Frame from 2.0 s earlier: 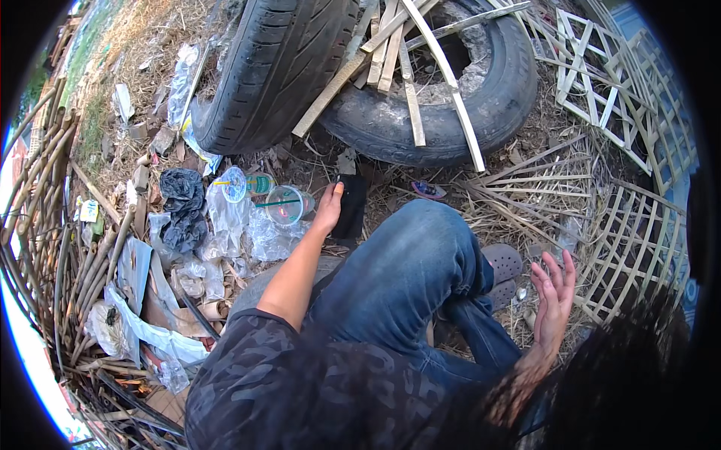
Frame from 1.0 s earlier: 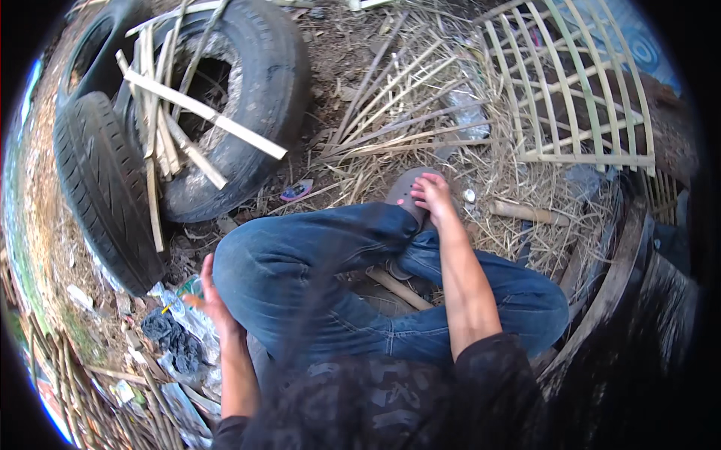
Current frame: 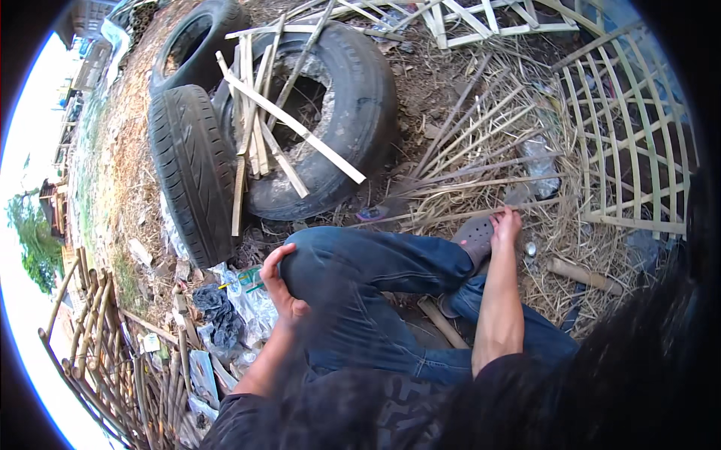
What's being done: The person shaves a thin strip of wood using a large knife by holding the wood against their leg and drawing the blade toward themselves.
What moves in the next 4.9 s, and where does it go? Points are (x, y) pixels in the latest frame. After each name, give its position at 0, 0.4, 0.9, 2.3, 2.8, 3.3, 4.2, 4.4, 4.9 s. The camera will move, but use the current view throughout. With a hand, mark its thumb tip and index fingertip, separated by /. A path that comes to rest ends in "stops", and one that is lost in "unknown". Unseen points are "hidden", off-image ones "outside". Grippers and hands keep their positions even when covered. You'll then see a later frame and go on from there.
wide pale bamboo strip: (291, 121) (291, 121) (292, 129) (300, 133) (562, 172) (555, 197) (564, 205) (570, 220) (580, 231)
thin bamboo stick: hidden hidden hidden (580, 341) (580, 341) (582, 328) (621, 359) (625, 370) (606, 335)
left hand: (299, 309)/(275, 246) (299, 309)/(272, 251) (285, 294)/(262, 247) (530, 187)/(490, 58) (606, 246)/(610, 221) (579, 236)/(589, 225) (564, 228)/(575, 231) (565, 237)/(570, 243) (576, 259)/(572, 250)
right hand: (506, 205)/(506, 205) (418, 193)/(430, 175) (334, 176)/(345, 173) (385, 294)/(385, 266) (614, 304)/(612, 301) (566, 329)/(568, 334) (604, 356)/(607, 353) (602, 367)/(606, 368) (535, 369)/(542, 369)

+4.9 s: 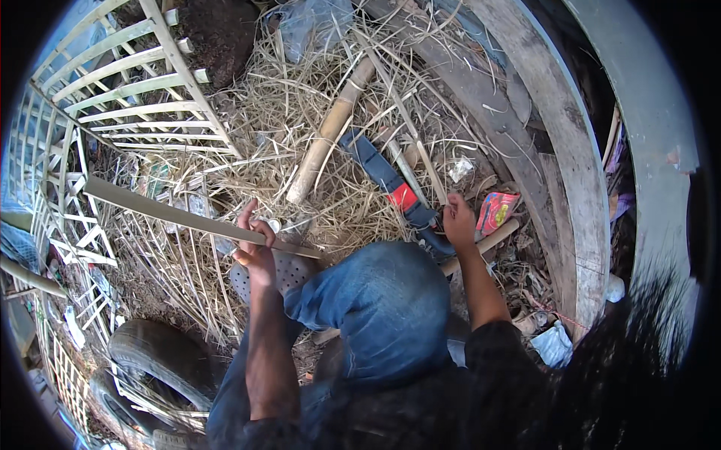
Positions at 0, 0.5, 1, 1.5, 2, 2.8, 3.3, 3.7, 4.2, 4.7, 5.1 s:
wide pale bamboo strip: (208, 226) (218, 256) (214, 263) (214, 260) (215, 266) (240, 256) (246, 315) (227, 330) (222, 297) (225, 266) (225, 266)
thin bamboo stick: (406, 118) (391, 124) stops
machete with a dark handle: (435, 241) (429, 230) (456, 222) (587, 196) hidden hidden hidden hidden hidden hidden hidden
black sheath with red band: (389, 180) (389, 180) (397, 172) (394, 161) stops
left hand: (228, 255)/(255, 199) (268, 263)/(270, 249) (265, 296)/(274, 246) (225, 306)/(248, 244) (213, 322)/(246, 250) (225, 310)/(261, 241) (253, 351)/(273, 269) (187, 365)/(240, 254) (164, 314)/(238, 217) (157, 289)/(250, 203) (166, 276)/(254, 210)
right hand: (446, 206)/(452, 193) (423, 240)/(436, 222) (459, 234)/(469, 224) (632, 258)/(641, 237) (471, 317)/(469, 304) (314, 390)/(331, 377) (245, 348)/(240, 326) (219, 332)/(217, 317) (230, 316)/(224, 305) (338, 377)/(346, 364) (331, 393)/(348, 372)

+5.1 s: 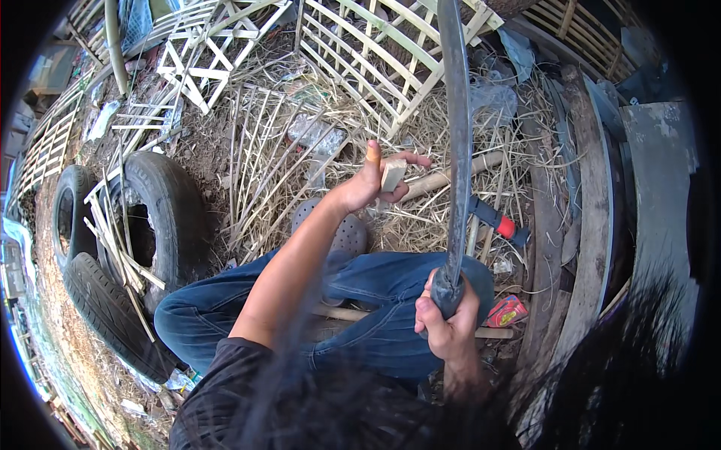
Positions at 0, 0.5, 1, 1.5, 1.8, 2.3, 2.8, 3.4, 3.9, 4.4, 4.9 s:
wide pale bamboo strip: (392, 175) (396, 184) (398, 189) (400, 192) (397, 194) (395, 194) (400, 199) (399, 196) (397, 201) (403, 204) (397, 190)
machete with a dark handle: (460, 146) (418, 146) (405, 141) (410, 142) (402, 142) (400, 144) (409, 148) (412, 148) (400, 148) (409, 147) (416, 133)
left hand: (369, 139)/(427, 168) (372, 149)/(421, 166) (401, 162)/(427, 167) (406, 171)/(426, 168) (409, 182)/(424, 168) (405, 180)/(424, 168) (410, 185)/(428, 172) (379, 162)/(426, 173) (378, 163)/(425, 173) (391, 166)/(433, 177) (401, 164)/(423, 167)
right hand: (417, 298)/(430, 295) (398, 308)/(407, 299) (390, 297)/(403, 294) (394, 303)/(406, 298) (391, 301)/(403, 295) (391, 299)/(401, 292) (394, 307)/(404, 297) (392, 311)/(404, 295) (386, 303)/(399, 292) (387, 302)/(404, 287) (389, 294)/(404, 283)

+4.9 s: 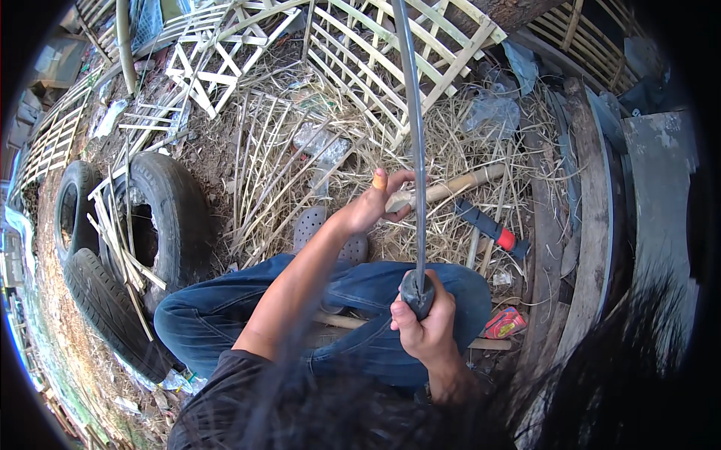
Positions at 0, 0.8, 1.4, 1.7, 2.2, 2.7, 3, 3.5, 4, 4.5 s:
machete with a dark handle: (418, 146) (403, 146) (422, 145) (404, 145) (396, 144) (405, 147) stops
left hand: (402, 176)/(424, 180) (383, 173)/(428, 186) (406, 188)/(422, 181) (402, 178)/(426, 183) (384, 173)/(425, 185) stops

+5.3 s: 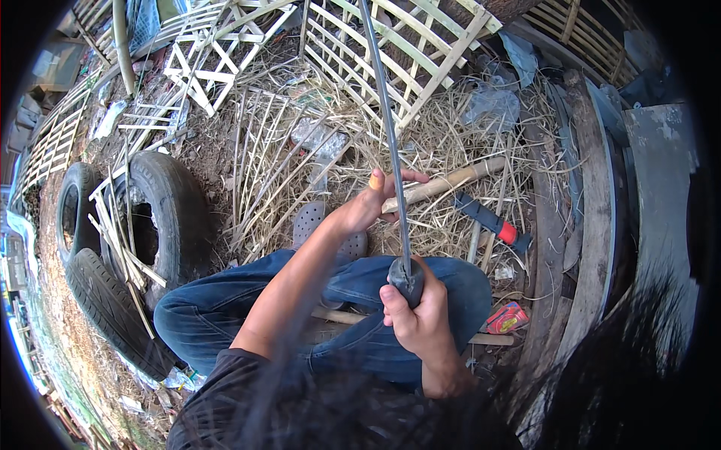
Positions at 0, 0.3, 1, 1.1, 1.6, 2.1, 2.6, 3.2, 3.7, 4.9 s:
wide pale bamboo strip: (391, 205) (394, 210) (402, 216) (407, 216) (417, 222) (414, 220) (396, 234) (409, 229) hidden hidden
machete with a dark handle: (392, 141) (399, 138) (410, 151) (415, 151) (434, 159) (430, 157) (394, 173) (413, 173) hidden hidden
left hand: (373, 167)/(425, 180) (361, 181)/(393, 159) (384, 170)/(417, 166) (388, 170)/(419, 167) (395, 173)/(428, 173) (400, 177)/(428, 176) (403, 187)/(432, 204) (411, 184)/(440, 199) (531, 173)/(544, 165) (155, 319)/(144, 327)
right hand: (378, 286)/(391, 283) (387, 292)/(396, 288) (396, 309)/(402, 306) (400, 306)/(405, 305) (408, 309)/(412, 306) (403, 308)/(409, 307) (388, 325)/(398, 314) (418, 322)/(418, 314) (474, 284)/(470, 268) (256, 243)/(270, 228)

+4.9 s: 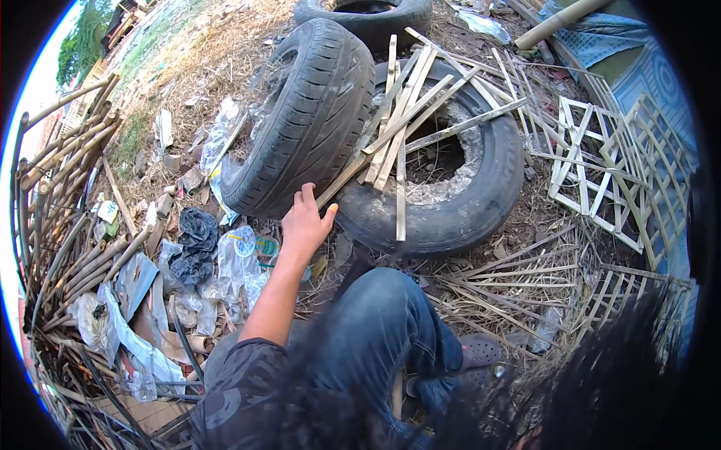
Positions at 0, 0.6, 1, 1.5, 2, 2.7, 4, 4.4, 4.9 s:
machete with a dark handle: hidden hidden hidden (606, 363) (591, 446) outside outside outside outside
narrow tan bamboo strip: (374, 150) (364, 155) (359, 153) (523, 286) (503, 440) outside stops
left hand: (333, 209)/(311, 189) (343, 214)/(337, 207) (326, 205)/(349, 227) (384, 375)/(400, 338) (545, 428)/(485, 438) outside outside stops
right hand: (517, 405)/(520, 397) (504, 406)/(512, 398) (502, 412)/(512, 404) (503, 442)/(516, 431) outside outside outside outside outside

